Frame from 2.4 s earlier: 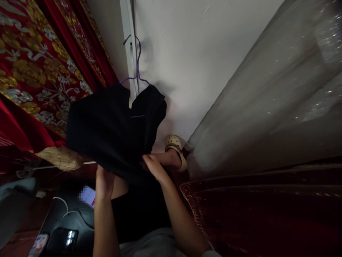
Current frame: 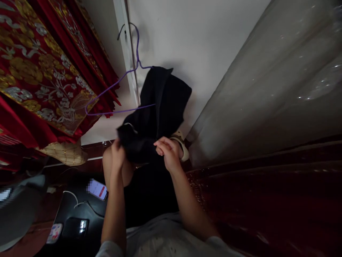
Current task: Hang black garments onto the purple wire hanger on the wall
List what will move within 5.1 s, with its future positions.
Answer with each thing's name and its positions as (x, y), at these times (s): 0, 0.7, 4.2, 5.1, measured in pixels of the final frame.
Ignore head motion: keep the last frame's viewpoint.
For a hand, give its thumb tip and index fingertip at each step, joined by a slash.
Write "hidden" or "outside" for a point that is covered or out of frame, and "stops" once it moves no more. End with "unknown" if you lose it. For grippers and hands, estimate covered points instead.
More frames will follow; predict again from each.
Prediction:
black zip-up garment: (158, 118) (167, 147) (141, 100) (145, 116)
purple wire hanger: (134, 76) (134, 76) (114, 40) (131, 67)
left hand: (124, 135)/(126, 138) (147, 144)/(145, 155) unknown
right hand: (156, 140)/(157, 146) (155, 105)/(148, 104) (195, 40)/(190, 50) (156, 151)/(157, 144)

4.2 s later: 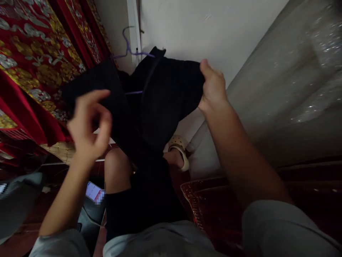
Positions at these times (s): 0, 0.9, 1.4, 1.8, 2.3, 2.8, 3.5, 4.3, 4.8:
black zip-up garment: (147, 107) (150, 123) (156, 123) (159, 122) (155, 127) (163, 124) (161, 128) (161, 124) (148, 134)
purple wire hanger: (129, 56) (142, 79) stops
right hand: (200, 60)/(195, 68) (157, 157)/(159, 150) (152, 160)/(154, 155) (149, 167)/(154, 169) (146, 179)/(151, 182) (151, 174)/(148, 178) (150, 91)/(153, 100) unknown

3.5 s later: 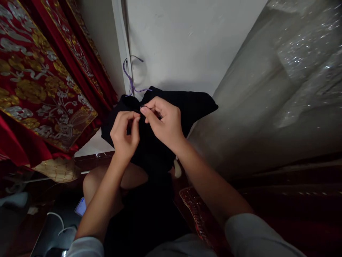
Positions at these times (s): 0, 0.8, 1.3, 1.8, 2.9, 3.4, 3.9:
black zip-up garment: (155, 143) (155, 134) (142, 146) (140, 170) (168, 167) (140, 161) (143, 155)
left hand: (139, 121)/(141, 122) (111, 110)/(115, 107) (89, 118)/(94, 116) (118, 161)/(117, 163) (119, 163)/(120, 164) (100, 161)/(105, 159) (98, 133)/(105, 128)

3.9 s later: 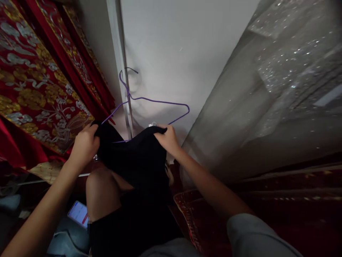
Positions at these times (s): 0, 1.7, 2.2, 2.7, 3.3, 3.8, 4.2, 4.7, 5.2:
black zip-up garment: (136, 157) (141, 144) (151, 138) (149, 129) (118, 180) (120, 146) (131, 143) (125, 146) (125, 149)
purple wire hanger: (136, 109) (126, 99) (129, 95) (120, 89) (101, 135) (135, 109) (128, 100) (128, 103) (128, 103)
left hand: (95, 135)/(101, 130) (110, 103)/(103, 96) (109, 111)/(115, 99) (108, 103)/(108, 102) (113, 129)/(108, 129) unknown

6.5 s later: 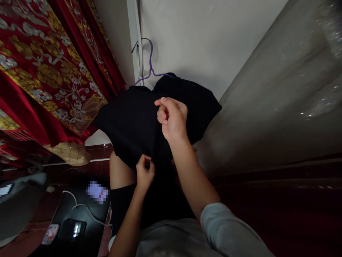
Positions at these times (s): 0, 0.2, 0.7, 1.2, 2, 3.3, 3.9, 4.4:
black zip-up garment: (150, 125) (148, 120) (153, 126) (142, 127) (157, 123) (158, 143) (162, 142) (151, 151)
left hand: (152, 162)/(152, 162) (151, 149)/(151, 145) (159, 97)/(157, 96) (83, 118)/(93, 116) (108, 116)/(112, 117) (148, 135)/(153, 136) (140, 135)/(141, 123) (116, 145)/(117, 149)
right hand: (160, 96)/(156, 105) (158, 100)/(156, 110) (160, 94)/(160, 107) (152, 131)/(157, 138) (172, 148)/(172, 155) (164, 150)/(167, 138) (173, 104)/(173, 93) unknown

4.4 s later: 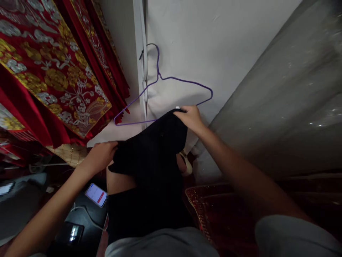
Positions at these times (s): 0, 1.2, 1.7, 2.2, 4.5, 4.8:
black zip-up garment: (152, 153) (165, 134) (162, 132) (162, 129) (149, 111) (147, 126)
purple wire hanger: (160, 89) (160, 89) (153, 80) (154, 81) hidden (148, 77)
left hand: (117, 146)/(118, 150) (116, 104)/(116, 95) (134, 91)/(134, 74) (126, 86)/(119, 99) (154, 142)/(152, 142) (150, 153)/(132, 143)

